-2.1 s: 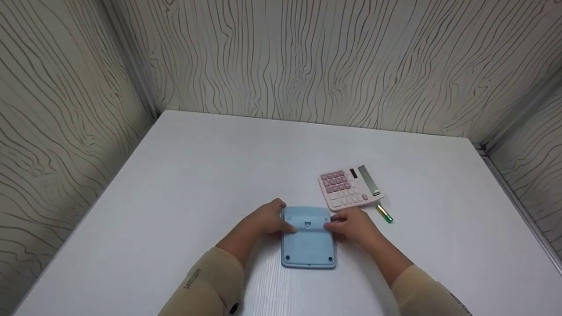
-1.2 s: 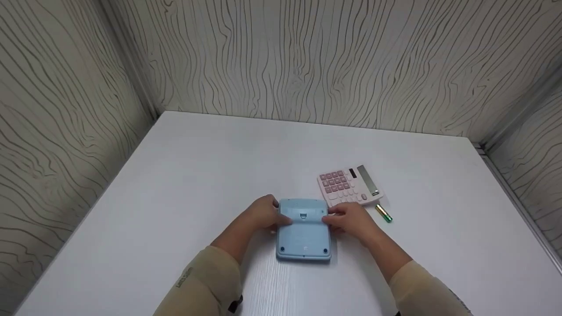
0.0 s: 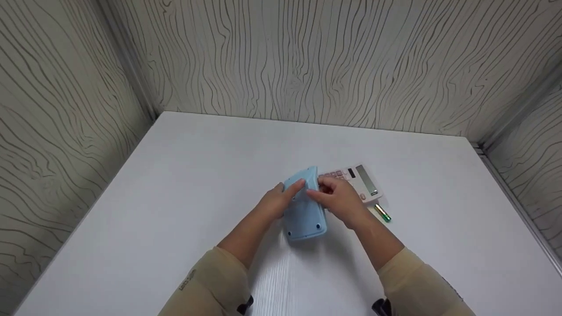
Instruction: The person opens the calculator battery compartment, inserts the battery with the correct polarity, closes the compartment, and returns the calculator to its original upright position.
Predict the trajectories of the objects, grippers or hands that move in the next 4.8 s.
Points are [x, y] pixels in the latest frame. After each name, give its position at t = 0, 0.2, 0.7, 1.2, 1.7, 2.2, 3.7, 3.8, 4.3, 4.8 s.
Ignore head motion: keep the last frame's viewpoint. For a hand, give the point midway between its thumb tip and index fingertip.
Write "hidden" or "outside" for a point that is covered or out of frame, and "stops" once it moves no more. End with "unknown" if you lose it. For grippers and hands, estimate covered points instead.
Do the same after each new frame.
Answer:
blue calculator: [304, 205] [300, 207] [301, 204] [302, 201] [297, 192] [294, 189] [283, 203] [282, 202] [281, 198] [279, 189]
left hand: [300, 189] [301, 189] [305, 187] [306, 183] [297, 178] [289, 174] [267, 199] [267, 199] [262, 198] [262, 192]
right hand: [314, 195] [308, 200] [308, 193] [316, 201] [312, 216] [314, 216] [312, 223] [311, 222] [309, 219] [306, 215]

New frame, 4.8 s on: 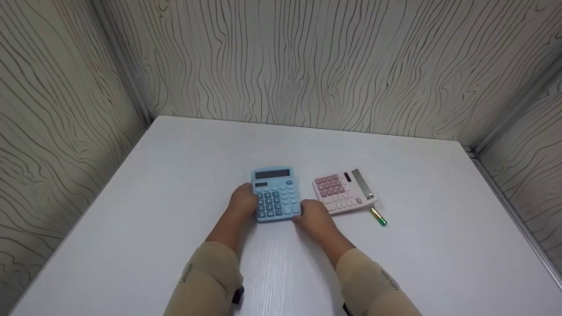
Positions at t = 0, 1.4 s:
right hand: [302, 220] [320, 203]

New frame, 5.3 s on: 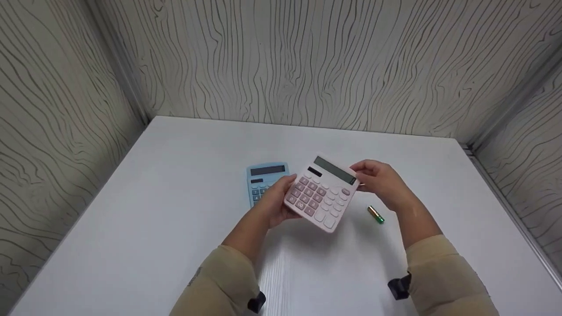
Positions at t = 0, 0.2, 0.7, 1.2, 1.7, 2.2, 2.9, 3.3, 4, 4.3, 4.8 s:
pink calculator: [321, 193] [318, 201] [315, 208] [314, 196] [313, 190] [315, 189] [322, 184] [320, 188] [317, 184] [322, 187] [324, 191]
pink battery cover: hidden hidden hidden hidden hidden hidden hidden hidden [305, 173] [315, 173] [323, 176]
left hand: [309, 186] [310, 189] [309, 186] [303, 178] [305, 178] [313, 181] [319, 182] [324, 189] [316, 189] [314, 192] [310, 194]
right hand: [358, 181] [350, 184] [343, 185] [343, 178] [323, 190] [319, 196] [329, 183] [328, 188] [332, 187] [337, 184] [343, 190]

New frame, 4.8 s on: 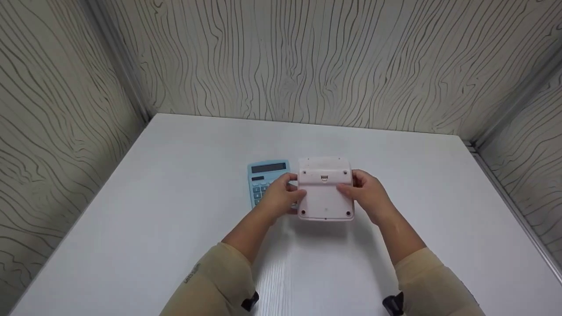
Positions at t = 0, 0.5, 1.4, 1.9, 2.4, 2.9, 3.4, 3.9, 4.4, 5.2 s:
pink calculator: [325, 189] [330, 202] [328, 224] [326, 229] stops
pink battery cover: [324, 174] [331, 185] [328, 207] [327, 212] [327, 213] [326, 212] [326, 213] [322, 212] stops
left hand: [311, 192] [316, 203] [314, 224] [313, 230] stops
right hand: [344, 188] [355, 191] [352, 214] [350, 220] [350, 221] [350, 222] [349, 217] [331, 220] stops

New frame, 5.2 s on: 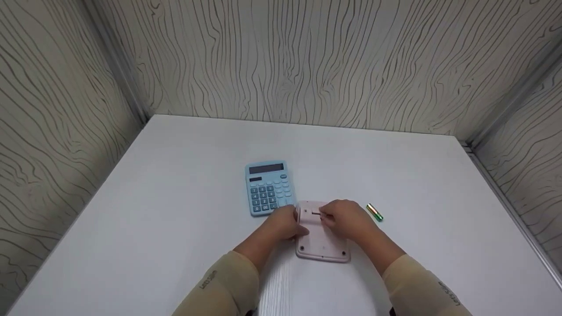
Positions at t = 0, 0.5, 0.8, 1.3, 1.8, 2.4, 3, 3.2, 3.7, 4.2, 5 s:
pink battery cover: [319, 210] [319, 206] [323, 206] [341, 202] [352, 205] [352, 211] [352, 212] [353, 212] stops
right hand: [328, 222] [330, 222] [333, 220] [350, 213] [362, 216] [360, 220] [359, 222] [360, 218] [375, 211] [375, 216] [374, 216]

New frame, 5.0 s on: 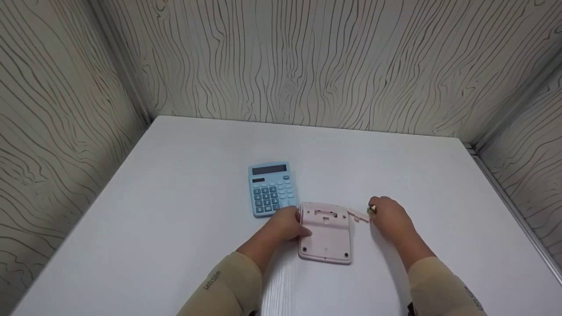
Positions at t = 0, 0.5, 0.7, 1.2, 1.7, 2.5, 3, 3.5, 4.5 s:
green and gold battery: [371, 210] [365, 205] [360, 207] [347, 207] [337, 207] [330, 208] [327, 209] [321, 211] hidden
right hand: [377, 218] [369, 211] [363, 209] [353, 208] [343, 208] [336, 211] [330, 215] [325, 220] [325, 223]

